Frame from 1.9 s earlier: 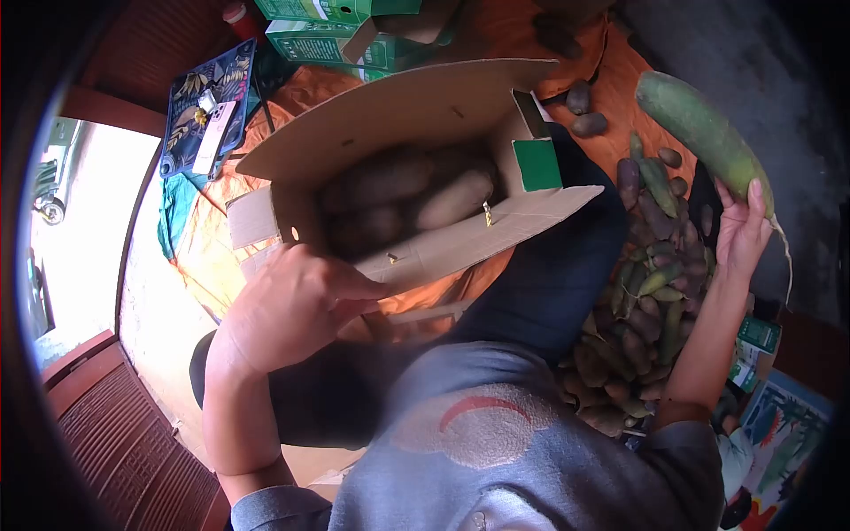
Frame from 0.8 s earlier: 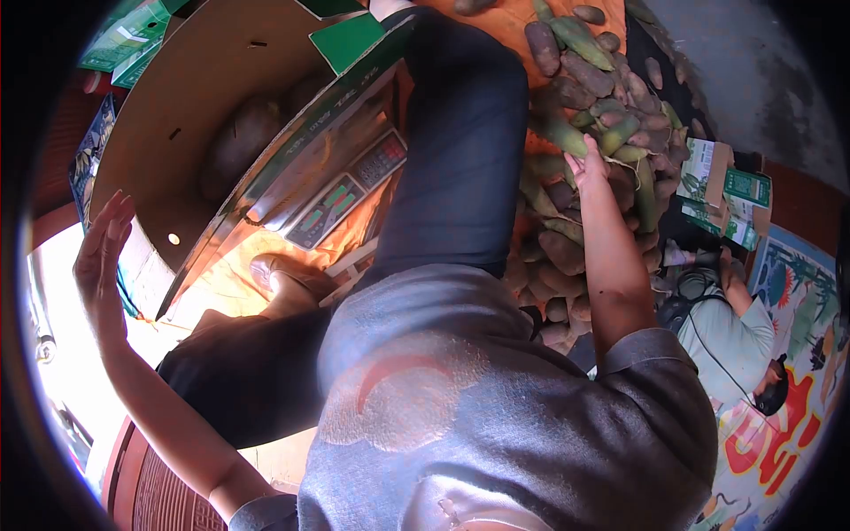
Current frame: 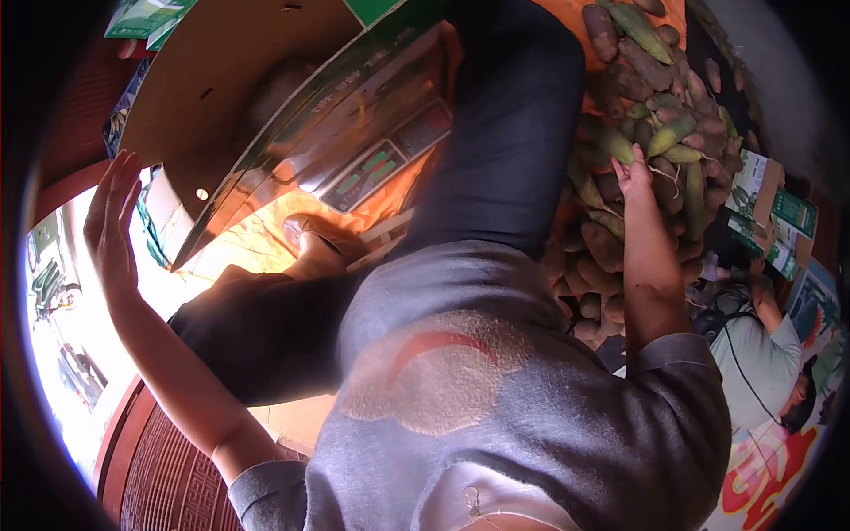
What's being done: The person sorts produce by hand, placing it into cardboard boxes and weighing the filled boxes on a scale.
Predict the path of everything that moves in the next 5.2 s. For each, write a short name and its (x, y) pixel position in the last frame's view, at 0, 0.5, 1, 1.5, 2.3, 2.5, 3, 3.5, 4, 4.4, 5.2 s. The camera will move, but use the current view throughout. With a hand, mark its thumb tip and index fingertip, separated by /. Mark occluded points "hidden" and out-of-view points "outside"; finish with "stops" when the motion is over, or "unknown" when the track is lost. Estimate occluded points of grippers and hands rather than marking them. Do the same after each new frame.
large green radish: (608, 139) (622, 125) stops
slender green radish: (583, 185) (583, 185) (577, 169) (659, 81) (314, 46) (323, 78) stops
green and white cardboard box: (292, 117) (292, 117) (292, 117) (292, 117) (284, 112) (291, 108) (296, 93) stops
left hand: (111, 188)/(118, 160) (101, 190)/(111, 161) (93, 199)/(101, 171) (127, 190)/(129, 158) (189, 254)/(196, 222) (187, 254)/(194, 224) (148, 213)/(148, 182) (165, 250)/(159, 218) (180, 261)/(169, 240) (203, 278)/(179, 254) (211, 250)/(206, 199)
right hand: (634, 143)/(625, 145) (659, 204)/(659, 208) (577, 199)/(596, 185) (666, 123)/(682, 114) (253, 86)/(226, 79) (175, 73)/(160, 61) outside (144, 206)/(145, 208) (169, 246)/(159, 240) (185, 261)/(176, 258) (204, 222)/(192, 225)

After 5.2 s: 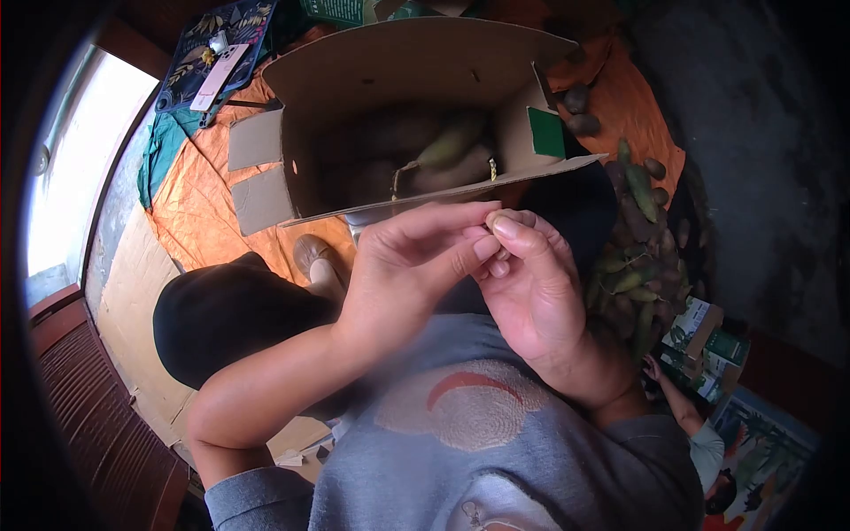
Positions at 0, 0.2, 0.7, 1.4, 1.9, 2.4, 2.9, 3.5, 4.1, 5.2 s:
slender green radish: (449, 143) (449, 143) (449, 143) (449, 143) (449, 143) (449, 143) (449, 143) (449, 143) (449, 143) (353, 142)
green and white cardboard box: (405, 135) (405, 135) (405, 135) (405, 135) (405, 135) (405, 135) (405, 135) (405, 135) (405, 135) (320, 150)
left hand: (485, 248)/(492, 208) (482, 246)/(488, 211) (499, 236)/(505, 206) (500, 250)/(510, 239) (495, 244)/(506, 234) (493, 251)/(505, 241) (493, 250)/(504, 242) (429, 252)/(438, 236) (167, 97)/(168, 60) (152, 134)/(138, 133)
right hand: (511, 229)/(498, 222) (511, 230)/(502, 223) (535, 228)/(519, 213) (530, 246)/(509, 256) (522, 250)/(504, 252) (518, 259)/(503, 256) (517, 260)/(503, 255) (528, 239)/(508, 232) (693, 105)/(684, 99) (454, 182)/(453, 185)

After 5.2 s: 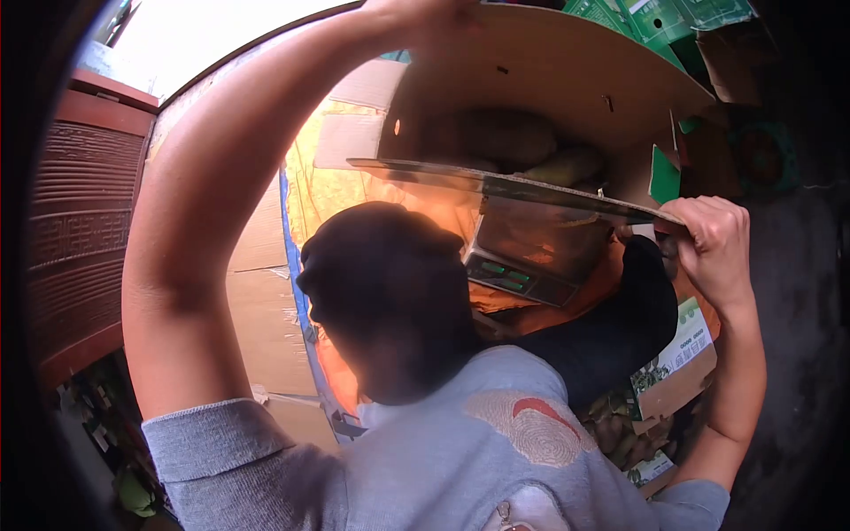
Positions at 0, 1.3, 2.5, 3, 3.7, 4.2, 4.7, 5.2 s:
green and white cardboard box: (518, 159) (225, 364) hidden hidden hidden hidden hidden hidden
left hand: (467, 29)/(450, 16) (153, 353)/(154, 347) (679, 345)/(683, 346) (672, 351)/(672, 335) (652, 312)/(645, 326) (649, 318)/(645, 333) (657, 321)/(655, 335) (657, 322)/(655, 336)
right hand: (674, 221)/(678, 221) (280, 356)/(268, 343) (669, 360)/(684, 352) (657, 346)/(668, 339) (644, 343)/(648, 333) (649, 339)/(653, 334) (649, 348)/(656, 337) (646, 349)/(657, 339)

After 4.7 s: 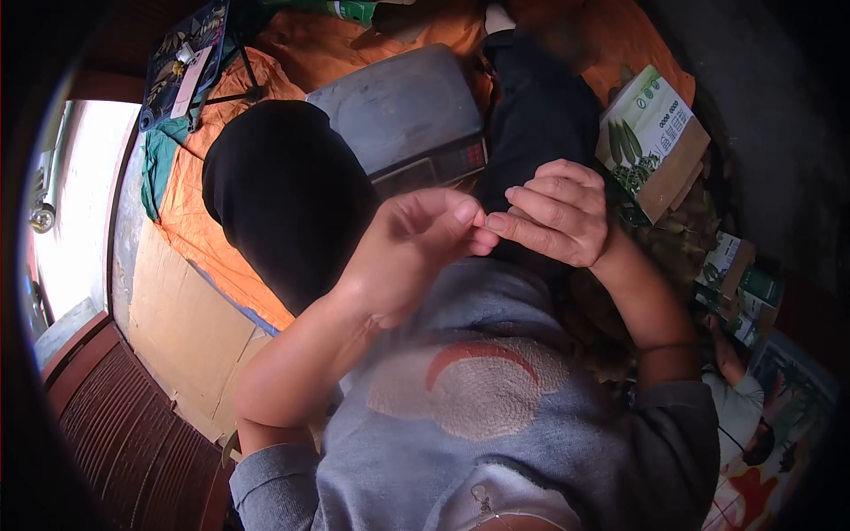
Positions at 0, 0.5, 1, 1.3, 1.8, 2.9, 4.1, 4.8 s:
green and white cardboard box: (649, 145) (649, 145) (649, 145) (649, 145) (649, 145) outside (386, 93) (392, 86)
green and white cardboard box: hidden hidden hidden hidden hidden (716, 401) (716, 401) (685, 222)
left hand: (470, 202)/(485, 217) (471, 204)/(484, 220) (468, 206)/(483, 221) (476, 201)/(486, 214) (287, 49)/(302, 47) (101, 101)/(120, 86) (232, 75)/(237, 59) (226, 58)/(225, 46)
right hand: (508, 225)/(492, 217) (508, 226)/(497, 218) (503, 229)/(488, 214) (508, 223)/(498, 209) (668, 186)/(680, 195) (748, 94)/(759, 99) (542, 80)/(547, 60) (656, 178)/(667, 168)

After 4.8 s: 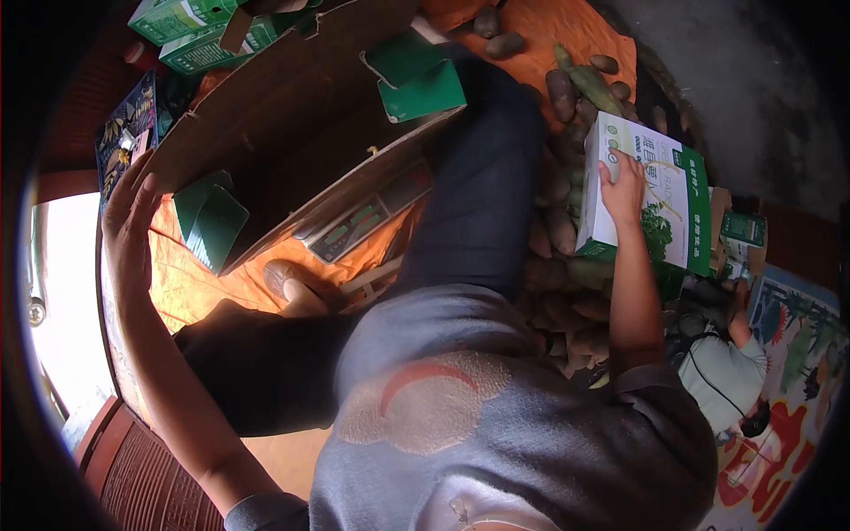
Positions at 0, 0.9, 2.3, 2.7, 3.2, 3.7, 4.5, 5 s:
green and white cardboard box: (312, 146) (294, 147) (288, 135) (296, 140) (318, 139) (318, 139) (296, 143) (305, 151)
green and white cardboard box: (644, 199) (649, 198) outside outside stops
brownish purple radish: hidden hidden hidden hidden hidden (562, 220) (630, 146) (276, 164)
left hand: (150, 176)/(149, 155) (130, 179)/(138, 154) (148, 148)/(150, 133) (156, 152)/(158, 134) (159, 152)/(163, 133) (108, 168)/(116, 148) (166, 162)/(157, 133) (144, 168)/(104, 124)
right hand: (604, 163)/(614, 149) (708, 240)/(707, 243) outside outside (583, 153)/(579, 145) (555, 231)/(581, 221) (638, 172)/(647, 162) (284, 179)/(296, 130)

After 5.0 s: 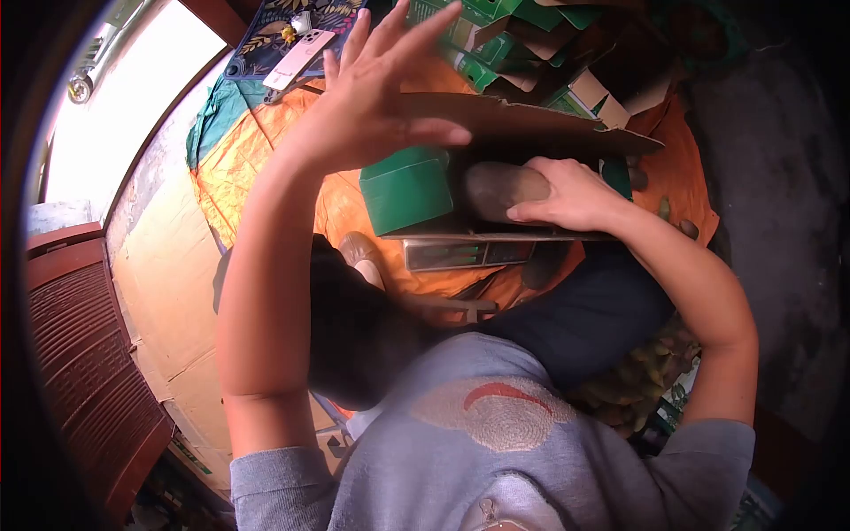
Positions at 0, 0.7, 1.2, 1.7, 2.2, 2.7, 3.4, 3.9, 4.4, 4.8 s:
pink and purple radish: (542, 265) (542, 265) (542, 265) (542, 265) (548, 272) hidden hidden (696, 275) (576, 216) hidden
left hand: (455, 103)/(450, 15) (193, 45)/(200, 37) (408, 34)/(423, 25) (380, 27)/(400, 21) (366, 29)/(375, 18) outside (226, 49)/(238, 25) (405, 78)/(388, 33) (449, 104)/(444, 88) (444, 106)/(441, 101)
right hand: (518, 213)/(530, 176) (449, 213)/(452, 203) (489, 200)/(486, 184) (659, 265)/(658, 252) (585, 287)/(585, 286) (583, 297)/(586, 298) (594, 304)/(598, 306) (685, 303)/(709, 288) (628, 246)/(629, 167) (500, 214)/(516, 185)

